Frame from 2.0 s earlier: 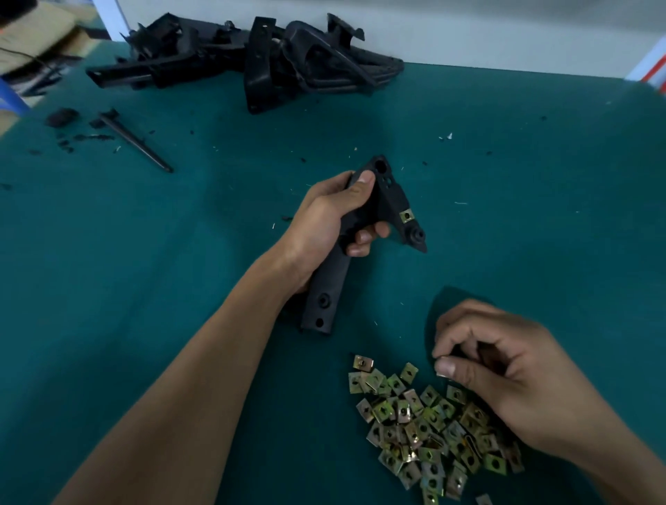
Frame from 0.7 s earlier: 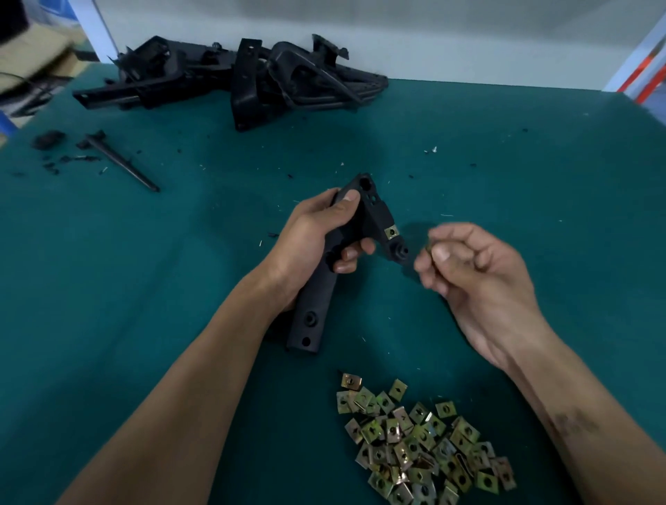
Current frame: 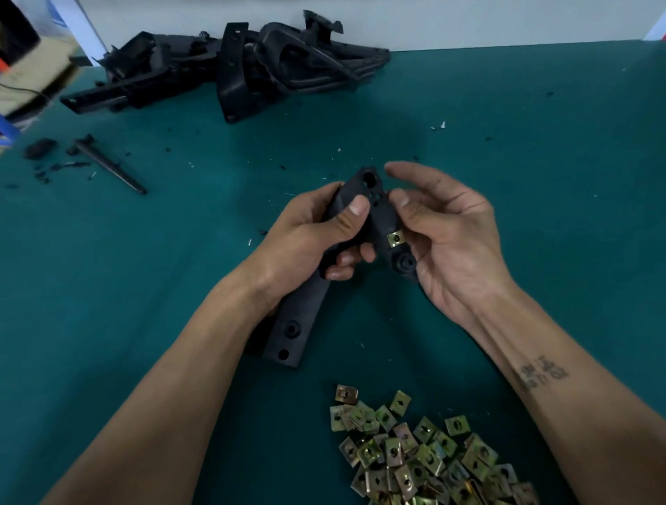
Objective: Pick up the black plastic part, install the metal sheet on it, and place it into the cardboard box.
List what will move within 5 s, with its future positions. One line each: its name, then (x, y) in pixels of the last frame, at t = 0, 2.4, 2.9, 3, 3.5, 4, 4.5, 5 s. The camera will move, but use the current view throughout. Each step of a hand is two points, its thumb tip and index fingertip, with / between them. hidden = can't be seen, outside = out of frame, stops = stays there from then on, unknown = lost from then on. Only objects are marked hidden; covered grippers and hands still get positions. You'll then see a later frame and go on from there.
black angled plastic part: (333, 253) outside hidden hidden hidden hidden hidden hidden
black angled plastic part: hidden hidden hidden hidden hidden (320, 55) outside (312, 239)
right hand: (392, 198)/(383, 182) outside unknown

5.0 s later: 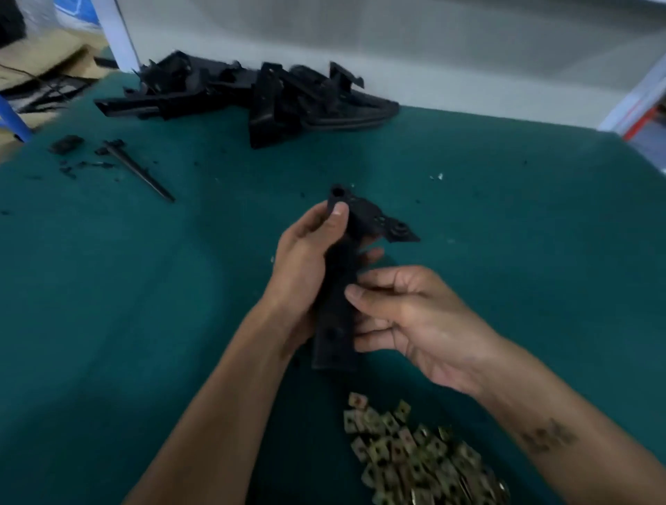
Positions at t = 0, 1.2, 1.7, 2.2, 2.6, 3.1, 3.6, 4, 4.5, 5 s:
black angled plastic part: (341, 266) (349, 285) (348, 283) (351, 286) (348, 285) (350, 290) (351, 296) (350, 301) stops
brass metal clip: hidden (452, 266) (416, 247) (411, 247) (406, 249) (403, 259) (406, 272) (410, 279) (413, 286) (414, 288)
brass metal clip: hidden (450, 436) (450, 436) (450, 436) (450, 436) (450, 436) (450, 436) (450, 436) (455, 292) (405, 240)
left hand: (347, 208)/(360, 216) (377, 236)/(379, 246) (371, 243)/(370, 241) (390, 247)/(366, 239) (390, 244)/(366, 233) (391, 248)/(371, 234) (388, 254)/(374, 249) (393, 261)/(379, 260) (391, 262)/(384, 256) (392, 263)/(387, 259)
right hand: (345, 295)/(337, 302) (452, 273)/(438, 259) (415, 243)/(415, 248) (413, 249)/(412, 244) (408, 249)/(420, 258) (417, 243)/(418, 269) (427, 309)/(426, 318) (454, 459)/(443, 436) (453, 311)/(447, 297) (408, 239)/(423, 250)

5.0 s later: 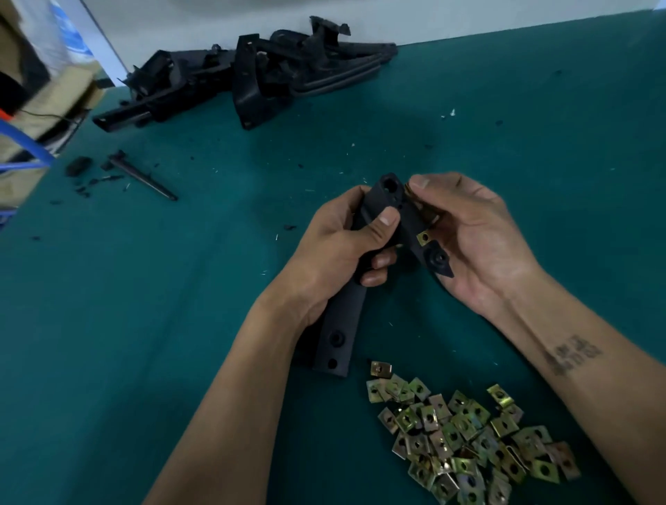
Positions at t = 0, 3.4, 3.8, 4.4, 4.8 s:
black angled plastic part: hidden hidden hidden (330, 83) (362, 42)
left hand: (394, 214)/(389, 211) (471, 226)/(507, 217) (382, 183)/(390, 190) (391, 189)/(396, 198) (371, 162)/(374, 156)

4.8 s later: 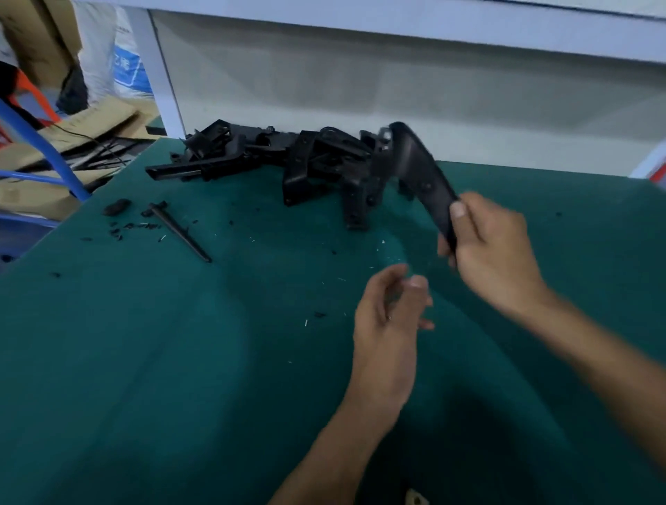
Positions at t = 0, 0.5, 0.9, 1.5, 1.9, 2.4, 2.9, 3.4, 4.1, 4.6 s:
black angled plastic part: (421, 175) (447, 287) (402, 342) (417, 360) (386, 340) (383, 340) (389, 346) (385, 346) (385, 347) (365, 328)
brass metal clip: hidden hidden hidden (563, 498) (458, 309) (463, 312) (462, 322) (456, 316) (424, 400) (395, 476)
left hand: (423, 282)/(419, 270) (423, 271)/(459, 288) (428, 297)/(429, 310) (455, 329)/(459, 335) (427, 314)/(428, 304) (422, 311)/(420, 307) (434, 305)/(425, 315) (434, 301)/(417, 308) (432, 303)/(417, 308) (400, 274)/(395, 294)
right hand: (457, 204)/(453, 235) (514, 350)/(497, 309) (569, 466)/(547, 473) (566, 493)/(569, 501) (455, 313)/(447, 307) (459, 322)/(458, 304) (470, 325)/(462, 308) (453, 316)/(468, 321) (445, 325)/(460, 330) (408, 462)/(418, 453)

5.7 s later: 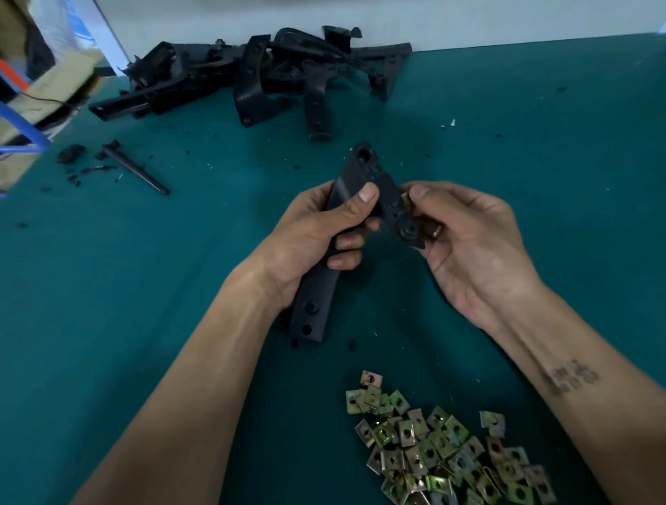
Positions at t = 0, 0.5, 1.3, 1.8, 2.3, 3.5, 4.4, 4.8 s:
black angled plastic part: (333, 242) (336, 243) (341, 236) (332, 235) (341, 241) (346, 244) stops
brass metal clip: (407, 198) (410, 203) (412, 211) (396, 198) (410, 209) (411, 220) stops
brass metal clip: (492, 422) (492, 422) (492, 422) (492, 422) (492, 422) (494, 422) (554, 375) (548, 363)
left hand: (373, 192)/(371, 209) (379, 195)/(369, 207) (384, 200)/(371, 211) (368, 190)/(358, 200) (381, 195)/(367, 214) (390, 201)/(374, 218) stops
right hand: (412, 192)/(402, 195) (412, 200)/(404, 210) (412, 202)/(403, 219) (386, 212)/(377, 219) (383, 216)/(421, 228) (491, 422)/(480, 416) (567, 377)/(557, 369) (568, 364)/(544, 347)

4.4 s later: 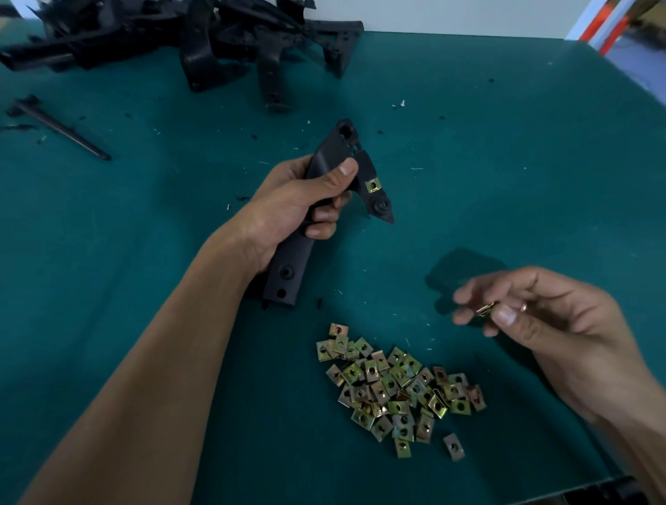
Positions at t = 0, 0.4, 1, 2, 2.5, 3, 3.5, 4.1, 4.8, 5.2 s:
brass metal clip: (374, 185) (374, 186) (374, 187) (375, 188) (375, 187) (374, 189) (376, 193) (376, 193) (377, 194) (375, 199)
brass metal clip: (487, 309) (483, 300) (464, 305) (464, 300) (485, 340) (399, 172) (368, 147) (368, 149) (367, 151) hidden
brass metal clip: (483, 310) (481, 301) (465, 304) (462, 299) (438, 317) (438, 317) (438, 317) (438, 317) hidden hidden
left hand: (353, 170)/(338, 186) (355, 168)/(338, 187) (354, 172)/(335, 190) (353, 170)/(338, 187) (354, 171)/(342, 185) (355, 173)/(339, 190) (354, 174)/(349, 190) (356, 174)/(344, 192) (360, 175)/(347, 191) (362, 179)/(349, 194)
right hand: (496, 308)/(489, 305) (497, 295)/(479, 289) (484, 301)/(467, 289) (473, 311)/(462, 286) (504, 371)/(471, 301) (404, 177)/(400, 163) (373, 156)/(367, 145) (373, 150)/(372, 146) (370, 146)/(384, 161) (348, 158)/(373, 177)

